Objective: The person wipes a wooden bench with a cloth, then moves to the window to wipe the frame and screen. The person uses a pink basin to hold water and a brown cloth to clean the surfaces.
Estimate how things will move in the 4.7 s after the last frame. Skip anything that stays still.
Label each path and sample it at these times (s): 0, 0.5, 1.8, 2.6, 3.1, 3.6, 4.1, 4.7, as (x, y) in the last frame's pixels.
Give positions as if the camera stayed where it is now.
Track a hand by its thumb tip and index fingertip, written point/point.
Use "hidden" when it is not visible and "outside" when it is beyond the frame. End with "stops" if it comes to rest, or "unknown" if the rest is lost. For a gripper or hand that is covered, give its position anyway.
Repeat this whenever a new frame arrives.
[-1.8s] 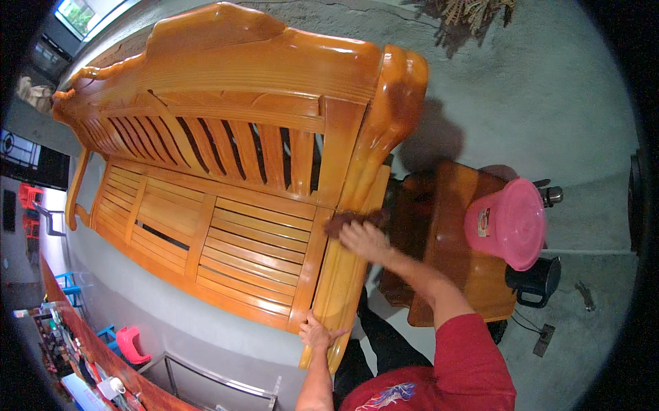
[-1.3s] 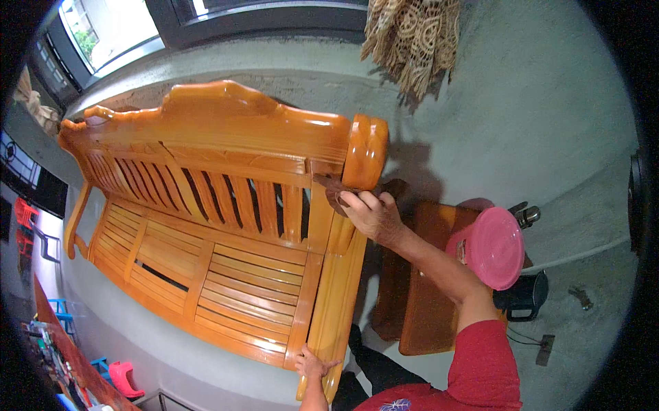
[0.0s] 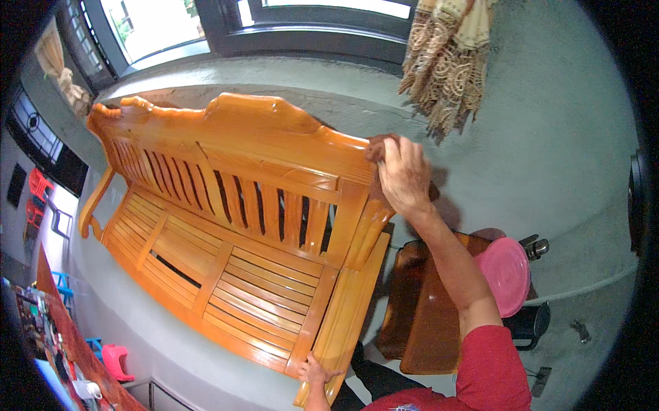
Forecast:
brown cloth: (386, 154) (378, 181) hidden (352, 262) (337, 329) (309, 390) (328, 326) (323, 348)
left hand: (342, 372)/(309, 356) (341, 372)/(309, 353) (341, 373)/(309, 352) (340, 374)/(307, 352) (324, 374)/(305, 356) (289, 394)/(294, 390) (301, 399)/(295, 391) (306, 398)/(297, 394)
right hand: (380, 162)/(383, 146) (352, 200)/(354, 195) (419, 141)/(407, 133) (346, 284)/(344, 267) (330, 344)/(319, 331) (305, 410)/(299, 405) (330, 343)/(325, 328) (327, 359)/(318, 350)

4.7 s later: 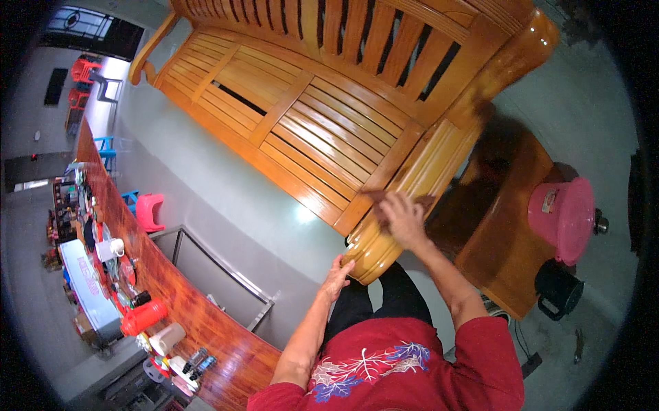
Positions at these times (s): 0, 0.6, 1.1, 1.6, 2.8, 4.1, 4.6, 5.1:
brown cloth: (393, 204) (378, 224) (398, 212) (394, 215) (508, 117) outside outside outside
left hand: (355, 261)/(341, 255) (367, 278)/(348, 253) (315, 265)/(318, 257) (294, 241)/(296, 237) outside outside outside outside
right hand: (393, 219)/(388, 205) (372, 239)/(366, 224) (381, 231)/(389, 212) (375, 223)/(382, 208) (499, 117)/(517, 118) outside outside outside

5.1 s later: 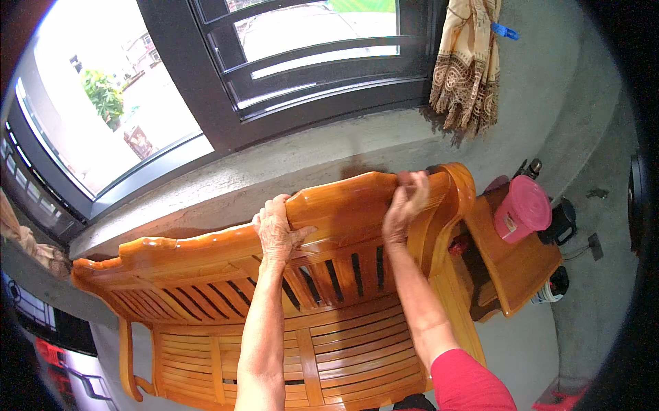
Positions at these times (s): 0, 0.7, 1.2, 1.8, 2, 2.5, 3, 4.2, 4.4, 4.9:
brown cloth: (408, 183) (309, 212) (314, 218) (267, 234) (257, 236) (252, 252) (254, 243) (261, 233) (282, 232) (271, 226)
left hand: (311, 228)/(288, 196) (306, 209)/(286, 186) (298, 198)/(281, 185) (225, 208)/(217, 203) (230, 208)/(221, 208) (254, 240)/(235, 222) (260, 241)/(242, 218) (250, 218)/(239, 214) (270, 215)/(258, 212) (255, 206)/(244, 208)
right hand: (398, 187)/(415, 173) (320, 237)/(304, 224) (353, 222)/(349, 190) (355, 198)/(351, 168) (364, 229)/(365, 203) outside/(417, 407) outside/(477, 408) (445, 355)/(448, 352) (449, 353)/(452, 351) (457, 348)/(459, 347)

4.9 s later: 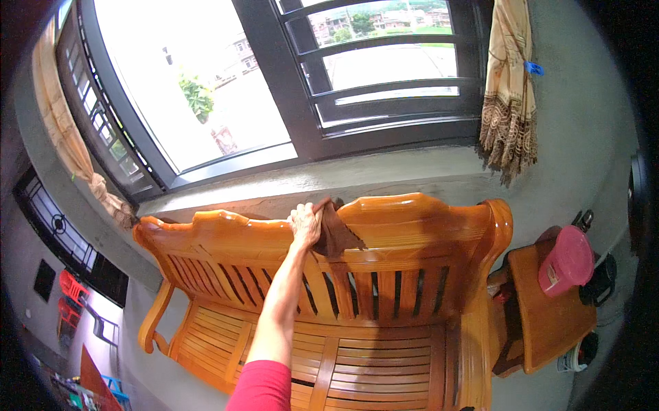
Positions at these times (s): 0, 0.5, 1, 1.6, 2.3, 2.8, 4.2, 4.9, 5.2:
brown cloth: (333, 230) (327, 232) (324, 230) (338, 236) (335, 234) (335, 233) (300, 239) (417, 246) (437, 253)
left hand: (323, 210)/(314, 210) (312, 208)/(305, 211) (311, 206)/(301, 211) (326, 217)/(329, 211) (324, 210)/(323, 205) (325, 213)/(321, 210) (294, 231)/(293, 215) (430, 251)/(424, 241) (431, 254)/(430, 245)
right hand: (467, 392)/(470, 392) (476, 401)/(477, 402) (481, 404)/(480, 405) (479, 407)/(478, 410) (474, 405)/(472, 407) (470, 393)/(469, 394) (452, 390)/(452, 388) (458, 398)/(459, 394) (465, 406)/(466, 402)

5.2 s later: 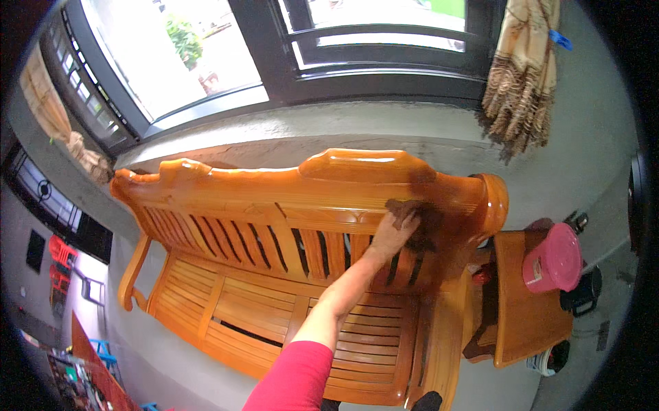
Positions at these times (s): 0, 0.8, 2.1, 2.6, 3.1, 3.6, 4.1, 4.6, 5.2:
brown cloth: (416, 222) (355, 235) (361, 187) (440, 211) (370, 217) (400, 218) (446, 227) (369, 230) (367, 267)
left hand: (409, 223)/(409, 212) (372, 229)/(355, 227) (292, 202)/(279, 165) (298, 199)/(281, 167) (297, 195)/(280, 163) (297, 185)/(280, 151) (277, 305)/(264, 281) (306, 348)/(300, 340) (322, 363)/(315, 343)
right hand: (430, 389)/(431, 385) (454, 355)/(454, 352) (362, 201)/(374, 184) (445, 210)/(454, 204) (371, 230)/(378, 212) (414, 219)/(422, 202) (445, 228)/(451, 227) (362, 238)/(373, 230) (359, 278)/(358, 274)

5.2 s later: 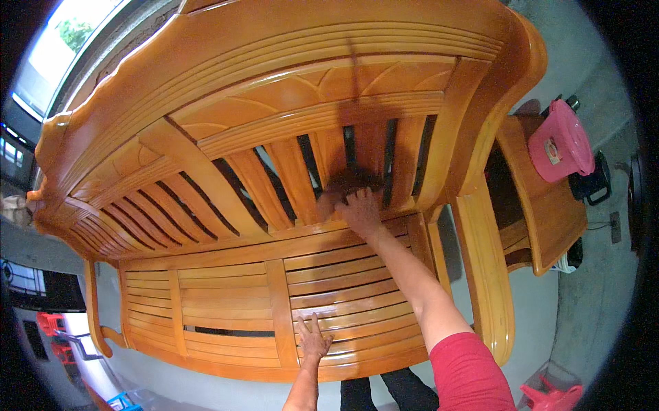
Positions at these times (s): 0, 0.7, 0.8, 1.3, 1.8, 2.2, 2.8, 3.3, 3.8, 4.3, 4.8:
brown cloth: (348, 192) (355, 130) (363, 155) (430, 151) (421, 179) (386, 226) (357, 240) (422, 226) (380, 260) (403, 245) (395, 269)
left hand: (332, 337)/(313, 315) (345, 344)/(329, 324) (345, 343)/(327, 324) (345, 343)/(328, 322) (347, 350)/(328, 325) (347, 350)/(331, 324) (346, 352)/(331, 325) (344, 352)/(330, 326) (342, 354)/(327, 326) stops
right hand: (342, 210)/(338, 206) (370, 139)/(360, 124) (371, 162)/(363, 150) (446, 151)/(449, 138) (419, 185)/(426, 169) (382, 234)/(385, 219) (347, 257)/(343, 241) (412, 244)/(420, 227) (377, 275)/(371, 264) (386, 256)/(386, 238) (388, 282)/(388, 268)

